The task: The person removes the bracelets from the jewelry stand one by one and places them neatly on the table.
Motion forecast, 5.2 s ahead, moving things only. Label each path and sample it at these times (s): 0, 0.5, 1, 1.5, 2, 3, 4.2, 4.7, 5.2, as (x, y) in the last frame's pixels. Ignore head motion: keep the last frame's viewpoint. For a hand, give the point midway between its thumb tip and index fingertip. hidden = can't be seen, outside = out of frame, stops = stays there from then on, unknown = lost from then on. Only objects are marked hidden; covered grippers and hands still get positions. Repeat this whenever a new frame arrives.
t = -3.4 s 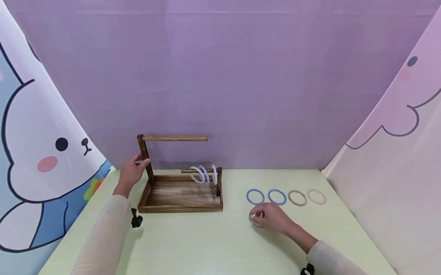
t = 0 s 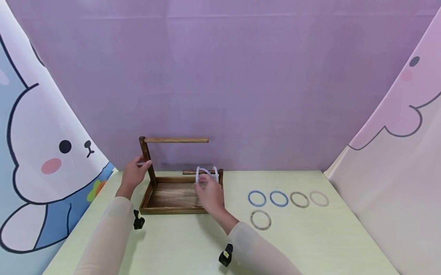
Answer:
white translucent bracelet: (198, 176) (198, 177) (197, 176) (197, 175) (195, 174) (184, 174) (180, 184) (190, 192) (201, 203)
right hand: (194, 181) (194, 180) (194, 181) (194, 179) (192, 178) (181, 178) (177, 188) (185, 198) (196, 204)

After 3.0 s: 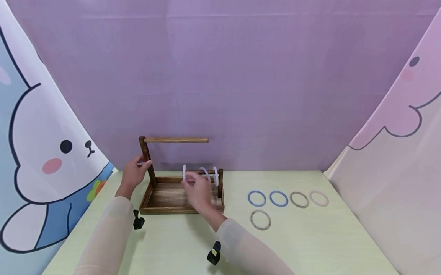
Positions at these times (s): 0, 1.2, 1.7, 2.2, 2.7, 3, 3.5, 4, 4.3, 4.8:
white translucent bracelet: (184, 174) (180, 184) (190, 191) (201, 203) (202, 201) (204, 200) (211, 201) (228, 205) (240, 207) (258, 211)
right hand: (181, 178) (177, 188) (185, 198) (196, 203) (199, 204) (201, 204) (209, 207) (227, 213) (238, 214) (258, 216)

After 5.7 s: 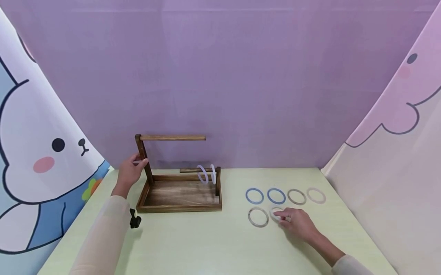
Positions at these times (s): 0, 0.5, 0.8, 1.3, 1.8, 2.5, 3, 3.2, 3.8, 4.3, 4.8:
right hand: (276, 219) (279, 223) (280, 223) (280, 226) (276, 215) (259, 207) (241, 201) (234, 199) (215, 192) (207, 186) (203, 182)

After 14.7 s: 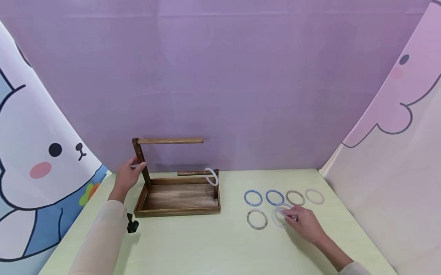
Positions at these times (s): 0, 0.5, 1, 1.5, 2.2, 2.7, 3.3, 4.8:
lavender bracelet: (284, 211) (296, 214) (301, 216) (304, 217) stops
left hand: (140, 160) (140, 159) (141, 159) (140, 159) (141, 159) (140, 159) (143, 162) (145, 173)
right hand: (282, 216) (294, 219) (299, 221) (299, 225) (300, 228) (299, 222) (273, 206) (214, 182)

